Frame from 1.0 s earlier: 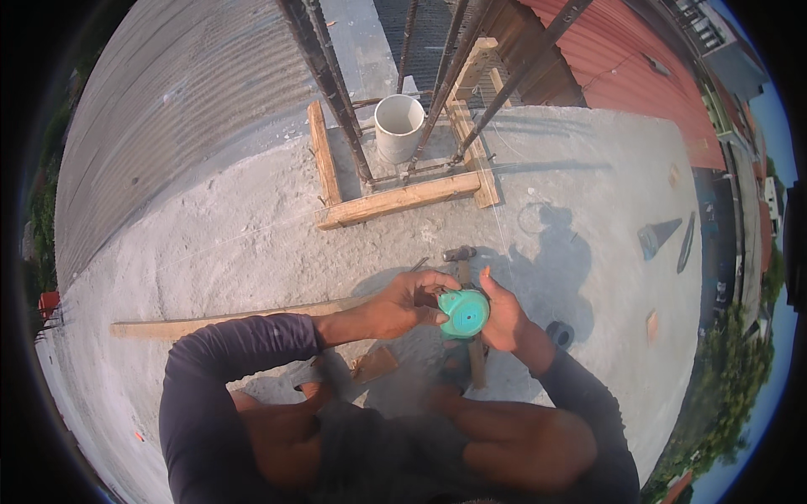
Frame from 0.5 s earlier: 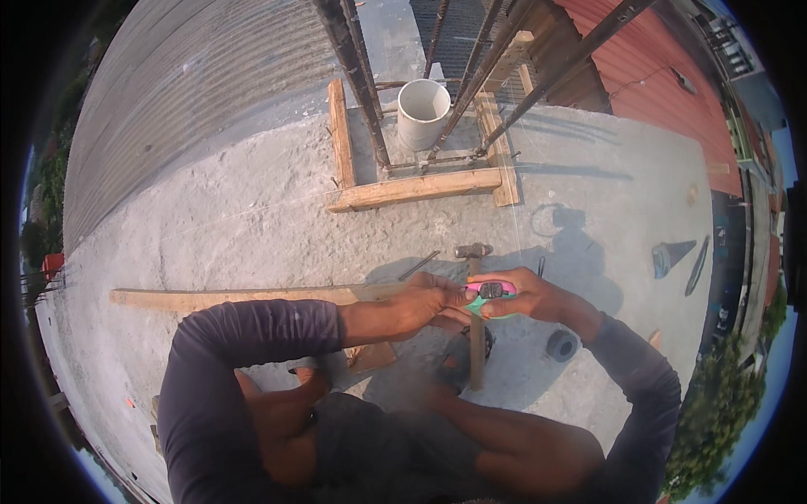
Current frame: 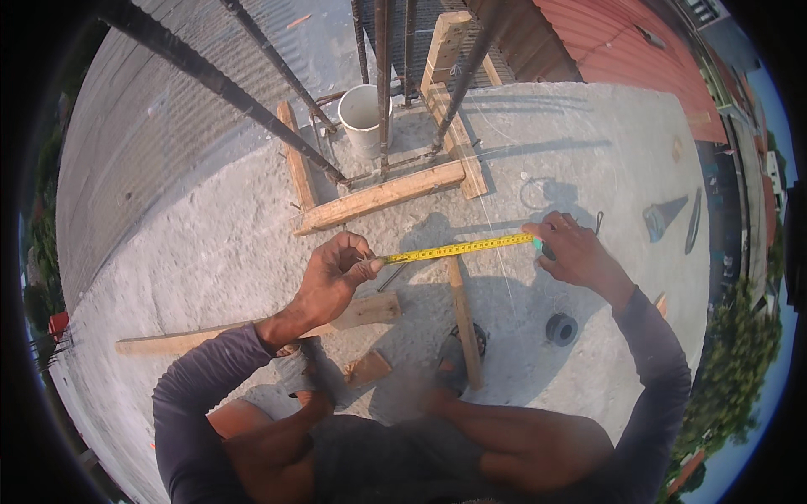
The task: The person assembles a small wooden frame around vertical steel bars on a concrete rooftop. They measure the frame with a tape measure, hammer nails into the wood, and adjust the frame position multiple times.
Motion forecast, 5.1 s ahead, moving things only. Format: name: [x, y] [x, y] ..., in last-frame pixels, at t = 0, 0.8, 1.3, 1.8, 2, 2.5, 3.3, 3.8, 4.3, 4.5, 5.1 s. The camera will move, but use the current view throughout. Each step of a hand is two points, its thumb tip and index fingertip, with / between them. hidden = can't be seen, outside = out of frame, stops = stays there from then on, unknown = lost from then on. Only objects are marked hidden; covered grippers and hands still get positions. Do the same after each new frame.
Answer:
green and pink tape measure with yellow blade: [542, 242] [528, 157] [491, 151] [492, 152] [519, 140] [510, 140] [561, 160] [619, 155] [591, 115] [591, 104] [598, 97]
left hand: [384, 266]/[376, 257] [304, 216]/[314, 187] [304, 211]/[315, 186] [307, 198]/[312, 196] [304, 201]/[308, 200] unknown
right hand: [545, 261]/[528, 231] [534, 172]/[517, 147] [491, 171]/[474, 147] [496, 169]/[478, 144] [520, 155]/[502, 133] [513, 153]/[500, 137] [563, 172]/[554, 151] [618, 168]/[614, 147] [594, 128]/[585, 107] [590, 117]/[581, 95] [599, 113]/[591, 92]

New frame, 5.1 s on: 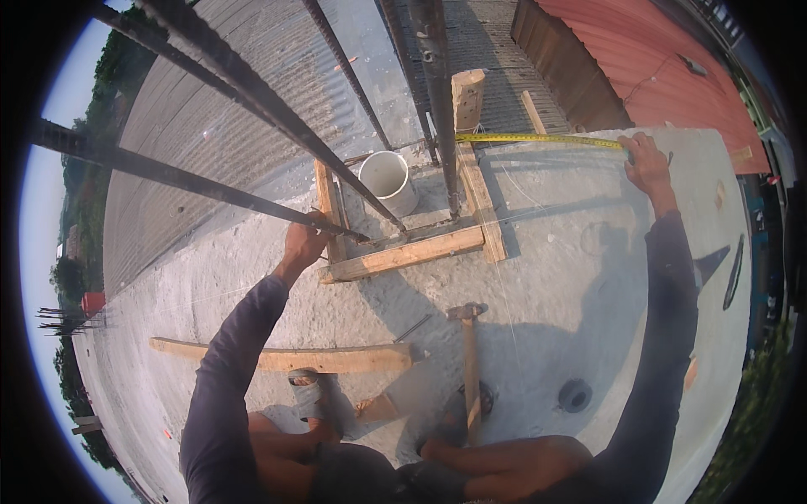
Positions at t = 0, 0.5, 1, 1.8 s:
green and pink tape measure with yellow blade: [632, 147] [575, 133] [525, 123] [507, 131]
right hand: [633, 165]/[624, 142] [578, 146]/[564, 124] [528, 139]/[512, 119] [511, 142]/[494, 125]

